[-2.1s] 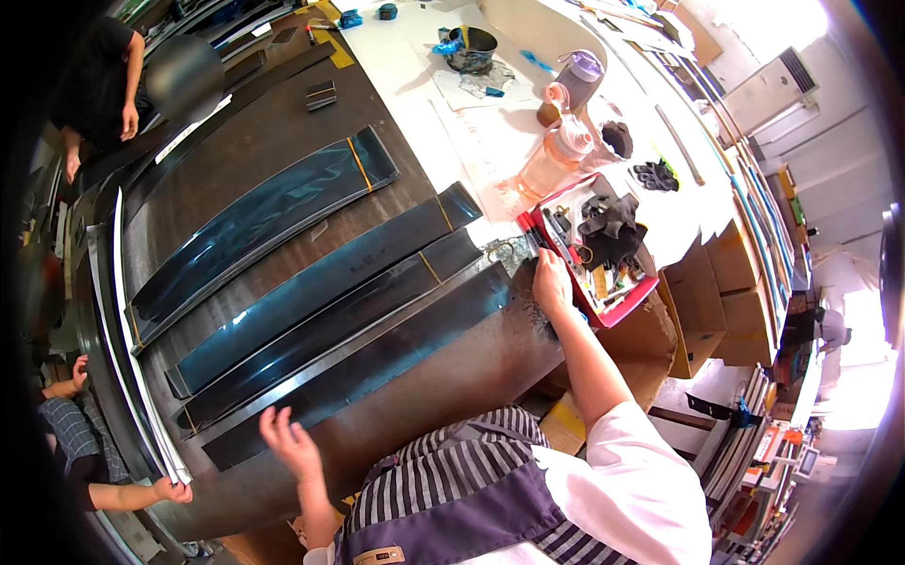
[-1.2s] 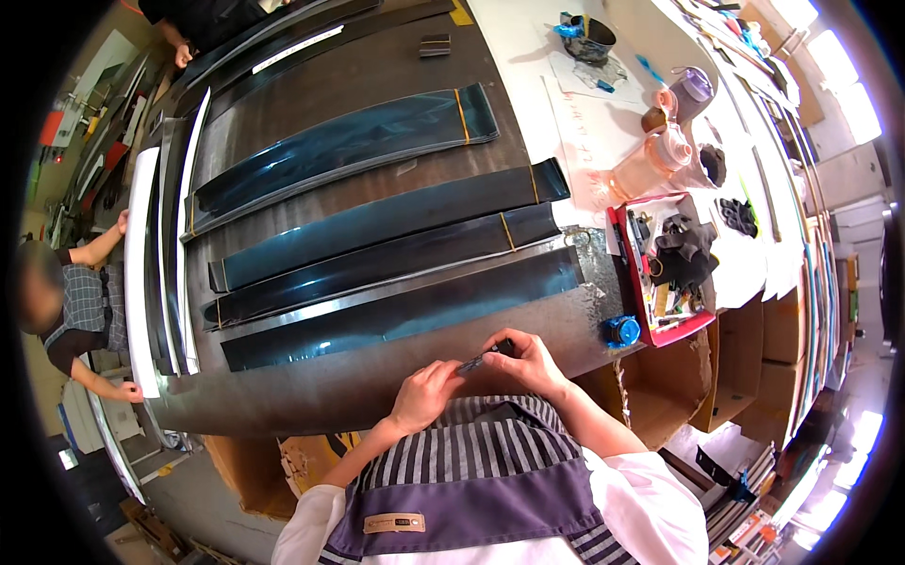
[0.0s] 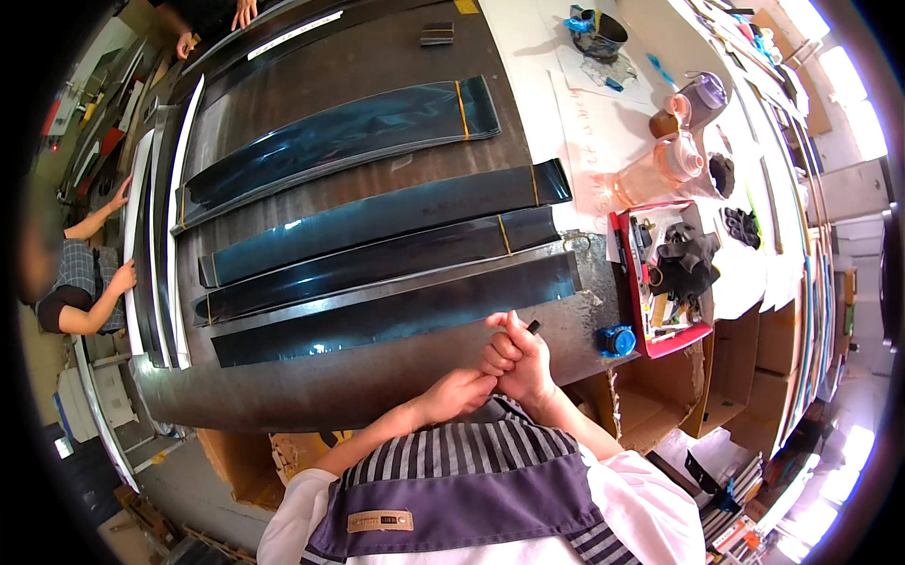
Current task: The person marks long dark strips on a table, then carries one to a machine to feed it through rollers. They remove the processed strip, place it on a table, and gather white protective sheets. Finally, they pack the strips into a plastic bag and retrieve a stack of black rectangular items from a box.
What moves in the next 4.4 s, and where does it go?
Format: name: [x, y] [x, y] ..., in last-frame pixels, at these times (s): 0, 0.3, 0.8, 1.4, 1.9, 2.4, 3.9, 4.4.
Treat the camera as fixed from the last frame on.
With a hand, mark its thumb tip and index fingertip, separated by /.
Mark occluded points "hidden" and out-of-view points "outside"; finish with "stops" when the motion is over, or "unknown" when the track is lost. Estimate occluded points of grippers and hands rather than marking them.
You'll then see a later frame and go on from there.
black marker pen: [529, 331] [602, 306] [515, 312] [514, 320] [525, 316] [526, 316] [549, 310] [547, 313]
left hand: [493, 377]/[481, 396] [447, 371]/[443, 393] [428, 321]/[438, 302] stops
right hand: [517, 314]/[494, 324] [641, 263]/[621, 261] [499, 304]/[503, 295] [502, 310]/[503, 305] [512, 303]/[514, 299] [514, 302]/[516, 298] [537, 298]/[541, 295] [536, 299]/[541, 297]

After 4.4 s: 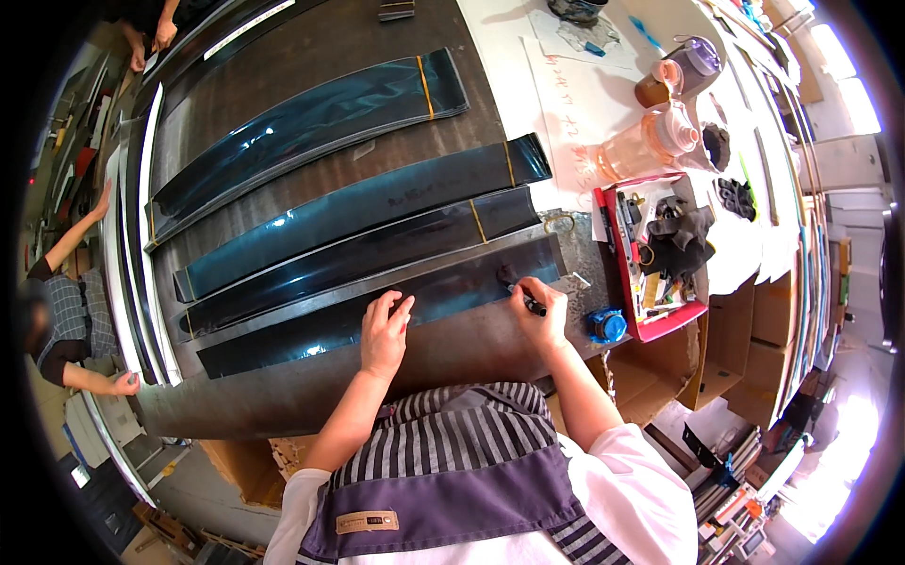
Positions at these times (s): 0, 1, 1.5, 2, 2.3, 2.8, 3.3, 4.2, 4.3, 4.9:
black marker pen: [530, 301] [568, 295] [509, 347] [503, 369] [510, 329] [595, 220] hidden hidden hidden hidden
red marker cap: hidden hidden [450, 358] [466, 337] [474, 326] [589, 189] hidden hidden hidden hidden
left hand: [406, 318]/[412, 300] [408, 319]/[412, 303] [462, 366]/[464, 353] [458, 385]/[458, 376] [459, 359]/[465, 321] [290, 389]/[268, 386] [290, 388]/[271, 390] [296, 383]/[275, 390] [296, 383]/[276, 390] [300, 420]/[296, 413]
right hand: [517, 287]/[522, 285] [560, 281]/[563, 280] [506, 337]/[498, 344] [490, 359]/[482, 369] [518, 323]/[502, 324] [598, 309]/[611, 290] [595, 305]/[607, 277] [411, 365]/[393, 357] [413, 363]/[395, 355] [415, 346]/[396, 338]

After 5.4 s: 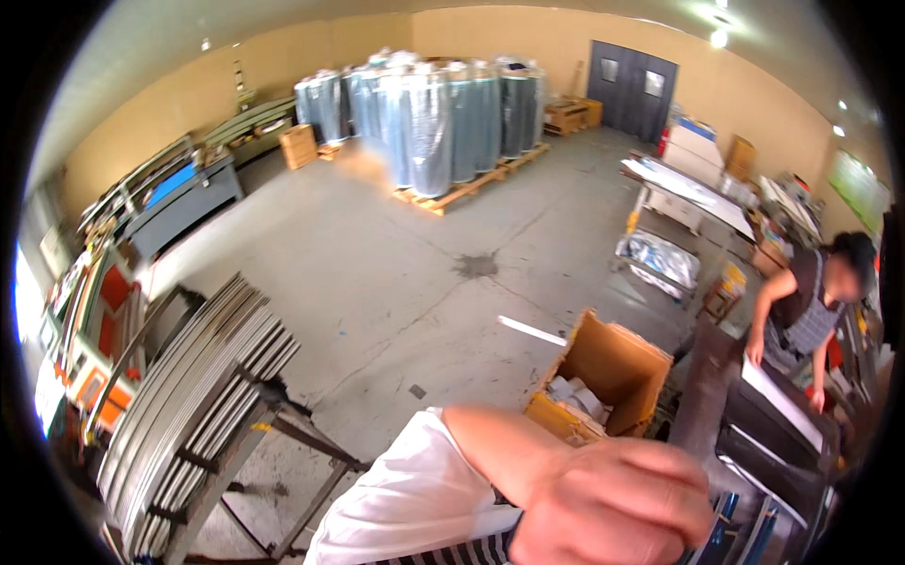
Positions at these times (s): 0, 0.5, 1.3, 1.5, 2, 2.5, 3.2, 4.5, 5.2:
left hand: outside/[620, 549] outside outside outside outside [519, 522]/[519, 525] [618, 531]/[651, 523] [657, 548]/[675, 552] [657, 547]/[669, 546]

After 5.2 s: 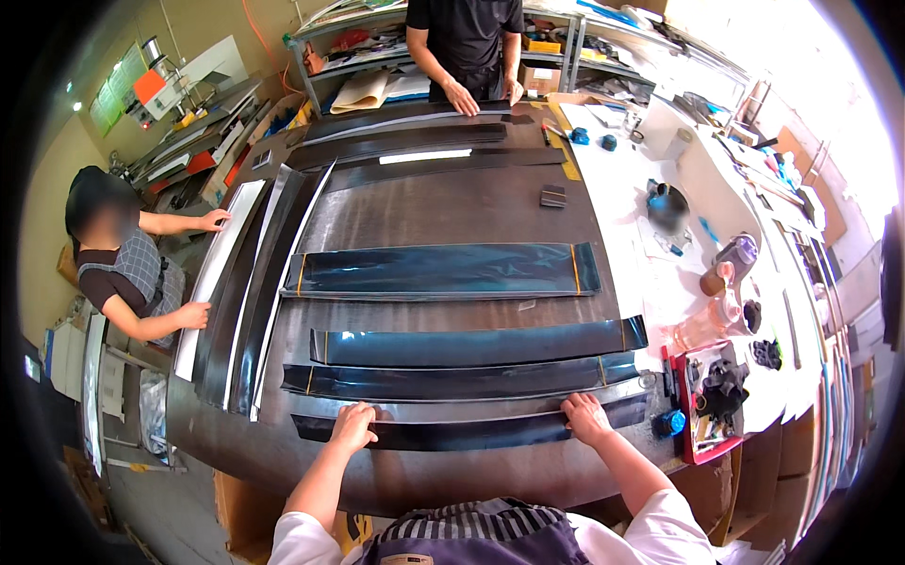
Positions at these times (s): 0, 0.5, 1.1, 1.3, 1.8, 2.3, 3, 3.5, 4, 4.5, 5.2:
long dark strip with glossy blue film: [471, 434] [506, 477] outside outside outside outside [147, 557] [102, 486] [87, 405] [84, 326] [114, 242]
left hand: [377, 436]/[372, 421] [349, 499]/[341, 485] outside outside outside outside unknown
right hand: [567, 425]/[566, 411] [554, 442]/[551, 432] [452, 490]/[445, 482] [404, 516]/[394, 509] [305, 549]/[297, 544] outside [167, 528]/[167, 526] [133, 466]/[131, 461] [116, 392]/[115, 387] [112, 315]/[112, 311] [140, 230]/[141, 226]

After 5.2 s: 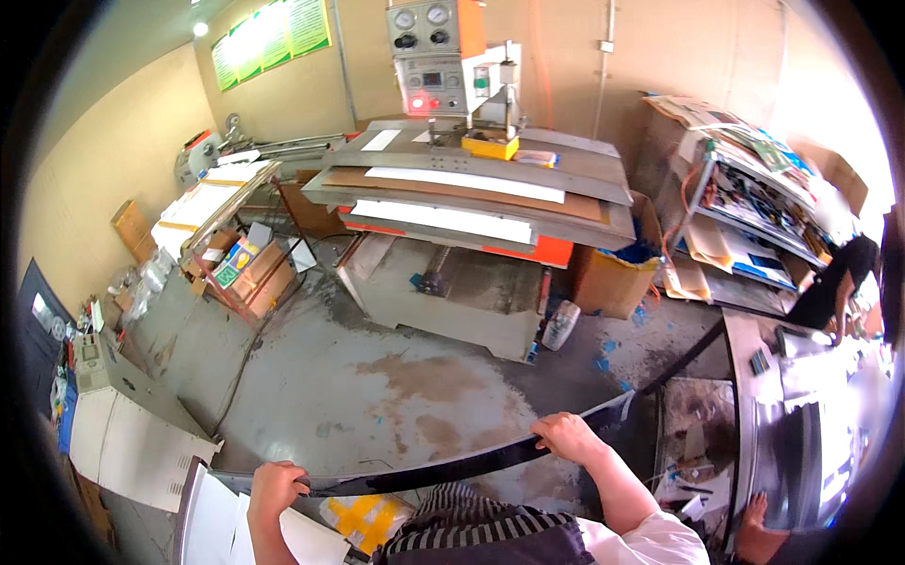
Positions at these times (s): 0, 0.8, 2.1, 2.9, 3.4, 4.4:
long dark strip with glossy blue film: [431, 473] [418, 241] [408, 173] stops
long white protective sheet: [467, 182] [467, 182] [467, 182] [467, 182] [467, 182] [472, 209]
left hand: [307, 489]/[304, 480] [350, 236]/[351, 230] [390, 204]/[397, 193] [385, 215]/[389, 215] [387, 219]/[392, 219] [382, 185]/[376, 185]
right hand: [538, 445]/[541, 435] [498, 250]/[500, 242] [438, 138]/[442, 116] [461, 94]/[461, 86] stops

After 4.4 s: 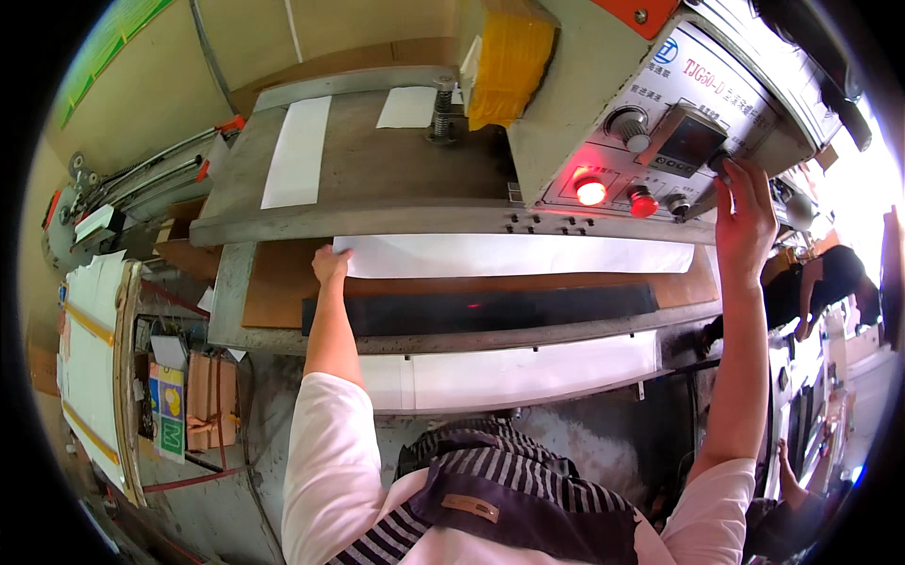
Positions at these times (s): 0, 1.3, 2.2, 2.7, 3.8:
long white protective sheet: [516, 256] [509, 273] [545, 331] [303, 222] hidden
long narrow black strip: hidden hidden [596, 252] [596, 252] [575, 255]
left hand: [350, 252]/[335, 250] [372, 275]/[373, 275] [342, 320]/[362, 302] [236, 284]/[239, 270] [438, 257]/[427, 246]
right hand: [726, 183]/[728, 163] [540, 311]/[537, 314] [643, 325]/[666, 296] [516, 368]/[524, 321] [608, 261]/[604, 250]

